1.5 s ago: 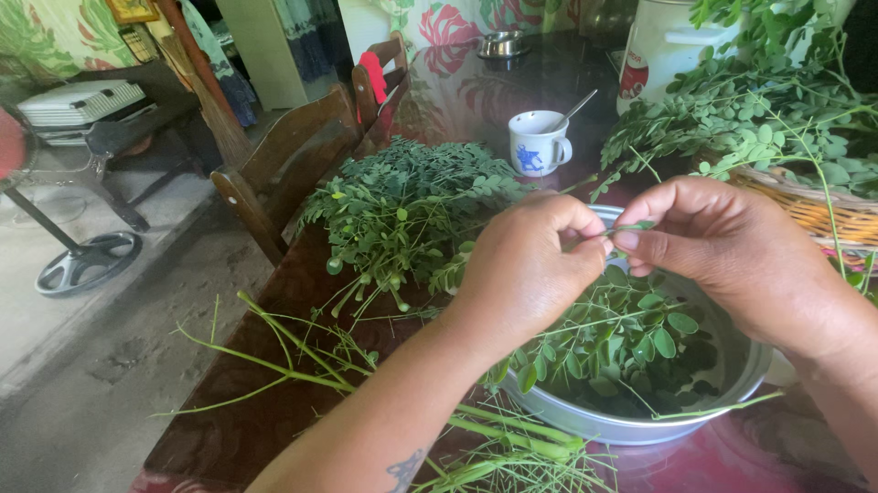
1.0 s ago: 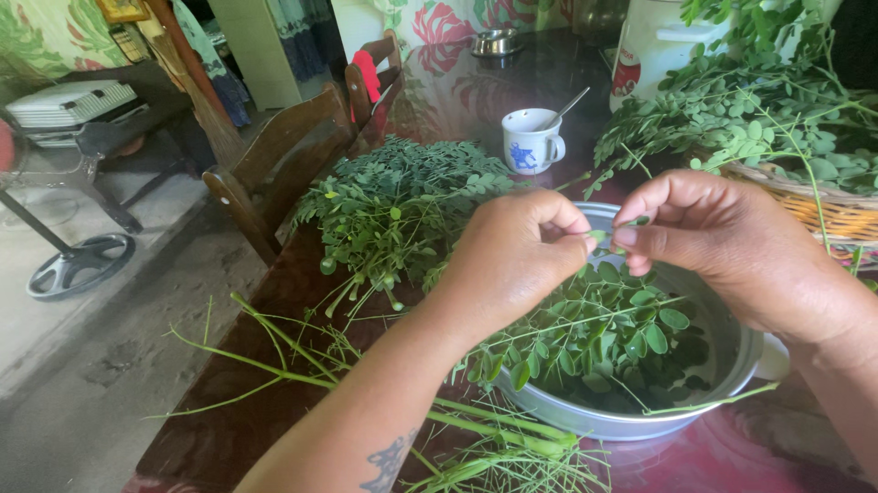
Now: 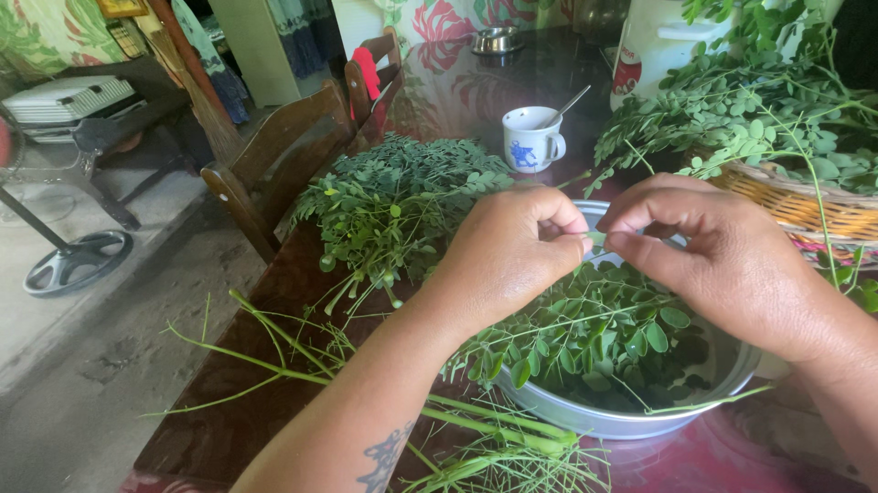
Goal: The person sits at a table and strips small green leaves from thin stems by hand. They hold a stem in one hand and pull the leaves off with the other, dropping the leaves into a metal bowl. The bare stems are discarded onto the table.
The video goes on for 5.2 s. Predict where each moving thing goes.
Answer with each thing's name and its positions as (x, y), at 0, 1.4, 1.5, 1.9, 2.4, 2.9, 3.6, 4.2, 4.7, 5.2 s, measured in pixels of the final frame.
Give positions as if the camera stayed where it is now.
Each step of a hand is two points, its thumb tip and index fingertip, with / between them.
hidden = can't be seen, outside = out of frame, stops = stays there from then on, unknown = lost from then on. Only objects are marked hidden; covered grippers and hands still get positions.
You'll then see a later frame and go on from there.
thin branching stem with small green leaves: (598, 240) (594, 243) (590, 242) (595, 239) (602, 242) (625, 216) (619, 208) (616, 212) (611, 224) (602, 229)
left hand: (586, 246)/(580, 236) (586, 219)/(606, 224) (577, 211)/(592, 201) (582, 234)/(573, 225) (586, 238)/(578, 232) (501, 168)/(510, 153) (610, 227)/(609, 222) (607, 230)/(603, 227) (602, 241)/(587, 229) (589, 234)/(576, 229)
right hand: (623, 245)/(610, 238) (625, 252)/(618, 231) (631, 245)/(621, 227) (620, 243)/(618, 215) (623, 259)/(624, 235) (649, 217)/(636, 211) (649, 209)/(635, 199) (648, 211)/(632, 203) (632, 233)/(620, 219) (648, 228)/(633, 201)

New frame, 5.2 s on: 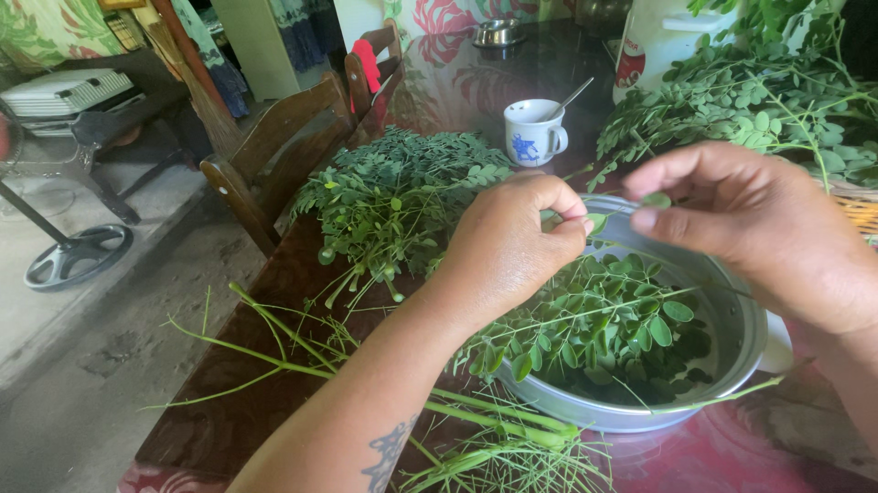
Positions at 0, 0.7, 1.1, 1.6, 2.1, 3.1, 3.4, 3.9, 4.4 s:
thin branching stem with small green leaves: (604, 223) (605, 229) (614, 209) (620, 201) (601, 233) (634, 190) (640, 184) (655, 179) (625, 199)
left hand: (590, 228)/(577, 222) (594, 237)/(579, 227) (608, 230)/(603, 212) (602, 240)/(593, 237) (605, 225)/(614, 235) (601, 209)/(593, 205) (598, 211)/(590, 206) (577, 198)/(583, 210) (603, 221)/(604, 223)
right hand: (650, 222)/(635, 195) (646, 219)/(645, 209) (639, 215)/(618, 218) (631, 225)/(614, 230) (634, 251)/(600, 223) (678, 175)/(664, 177) (695, 161)/(684, 168) (711, 152)/(703, 158) (654, 218)/(632, 198)

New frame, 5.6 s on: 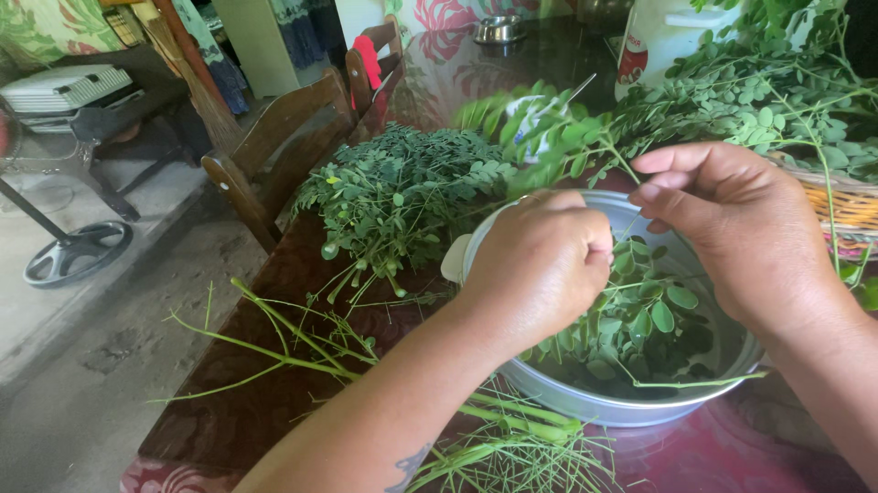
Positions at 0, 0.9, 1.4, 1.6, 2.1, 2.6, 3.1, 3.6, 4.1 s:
thin branching stem with small green leaves: (604, 148) (607, 227) (608, 217) (620, 209) (633, 201) (654, 176) (617, 221) (607, 214) (610, 217)
left hand: (601, 253)/(593, 260) (588, 229)/(579, 226) (588, 241)/(582, 231) (590, 244)/(589, 235) (600, 248)/(597, 244) (511, 191)/(509, 171) (620, 229)/(595, 220) (596, 221)/(586, 213) (593, 221)/(585, 216)
right hand: (651, 195)/(643, 170) (619, 252)/(623, 220) (623, 244)/(613, 217) (627, 232)/(618, 220) (638, 225)/(623, 202) (661, 206)/(667, 192) (621, 248)/(621, 239) (616, 229)/(609, 213) (624, 230)/(607, 216)

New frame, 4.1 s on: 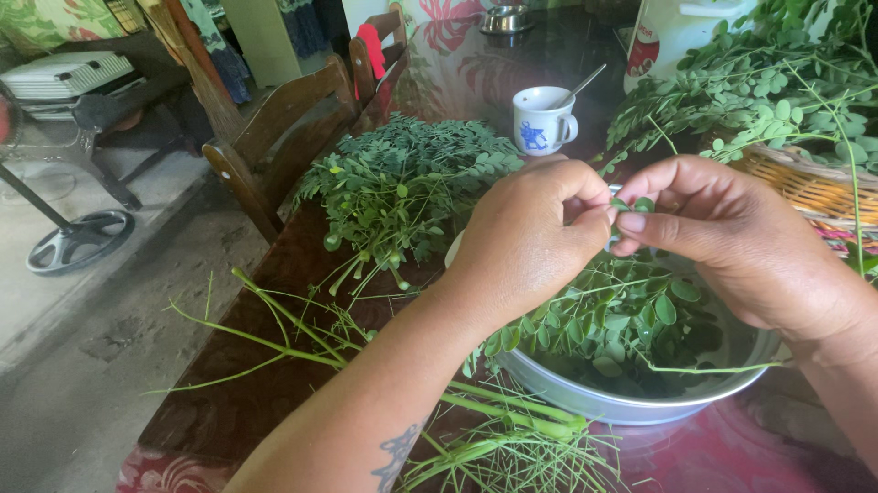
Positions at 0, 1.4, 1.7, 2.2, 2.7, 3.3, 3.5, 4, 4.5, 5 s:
thin branching stem with small green leaves: (624, 210) (606, 210) (604, 216) (601, 211) (612, 216) (577, 230) (560, 251) (597, 204) (608, 191) (609, 190)
left hand: (607, 213)/(598, 208) (595, 214)/(589, 205) (603, 204)/(591, 204) (599, 196)/(587, 195) (605, 220)/(595, 220) (587, 182)/(586, 210) (577, 186)/(571, 209) (572, 166)/(585, 148) (592, 220)/(588, 204) (585, 203)/(574, 196)
right hand: (637, 223)/(620, 208) (627, 227)/(622, 221) (629, 227)/(615, 220) (631, 227)/(620, 222) (632, 225)/(621, 216) (595, 432)/(550, 372) (601, 286)/(598, 281) (640, 213)/(639, 194) (653, 191)/(651, 174) (644, 200)/(641, 177)

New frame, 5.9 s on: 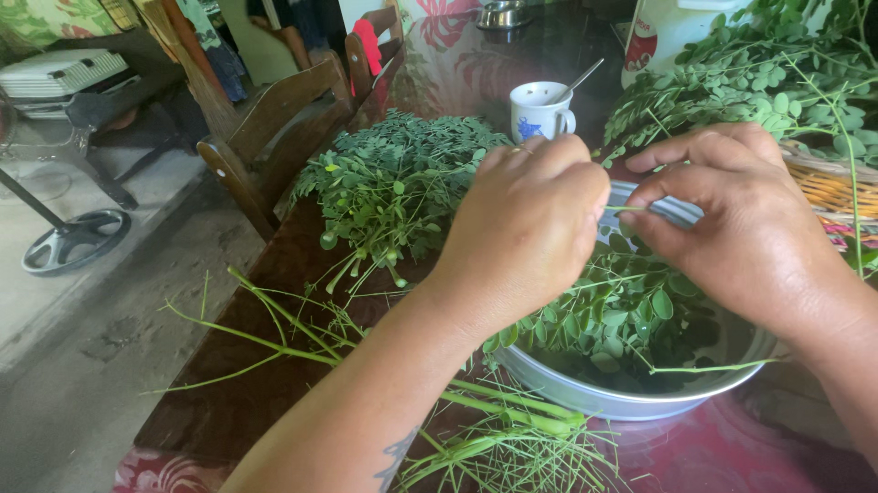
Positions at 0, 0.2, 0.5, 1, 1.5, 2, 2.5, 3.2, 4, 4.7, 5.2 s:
thin branching stem with small green leaves: (617, 210) (654, 190) (675, 173) (631, 190) (619, 209) (608, 204) (613, 218) (597, 219) (612, 213) (621, 205) (649, 187)
left hand: (594, 209)/(587, 210) (569, 168)/(565, 159) (581, 194)/(602, 181) (628, 209)/(619, 210) (606, 221)/(589, 218) (588, 215)/(568, 213) (598, 227)/(584, 223) (588, 225)/(576, 219) (610, 218)/(608, 193) (607, 212)/(600, 203) (590, 205)/(587, 199)
right hand: (639, 224)/(640, 205) (670, 182)/(662, 175) (686, 163)/(689, 153) (660, 188)/(650, 175) (646, 207)/(633, 196) (641, 219)/(629, 188) (643, 224)/(637, 203) (631, 248)/(625, 235) (634, 222)/(636, 204) (649, 212)/(649, 199) (679, 182)/(681, 171)

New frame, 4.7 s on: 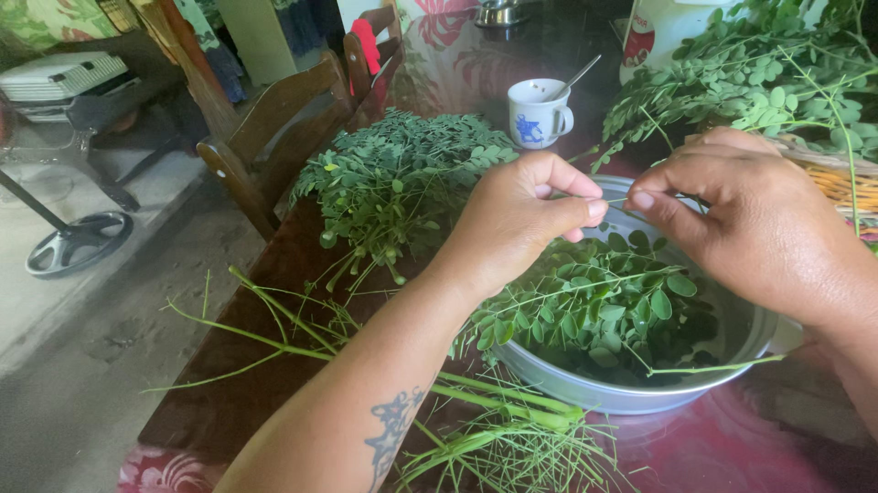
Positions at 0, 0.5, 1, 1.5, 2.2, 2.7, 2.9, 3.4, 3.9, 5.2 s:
thin branching stem with small green leaves: (616, 201) (644, 182) (635, 191) (571, 216) (606, 204) (614, 196) (610, 200) (595, 187) (602, 201) hidden
left hand: (602, 208)/(596, 199) (585, 201)/(582, 196) (554, 171)/(563, 191) (551, 203)/(575, 181) (572, 176)/(580, 172) (593, 199)/(588, 196) (596, 203)/(591, 202) (563, 179)/(559, 180) (583, 196)/(578, 198) (457, 265)/(519, 213)
right hand: (644, 208)/(644, 195) (674, 177)/(676, 166) (690, 187)/(679, 178) (588, 326)/(568, 298) (622, 216)/(614, 194) (636, 201)/(624, 200) (626, 210)/(617, 198) (636, 208)/(632, 191) (636, 213)/(620, 218) (609, 392)/(574, 363)

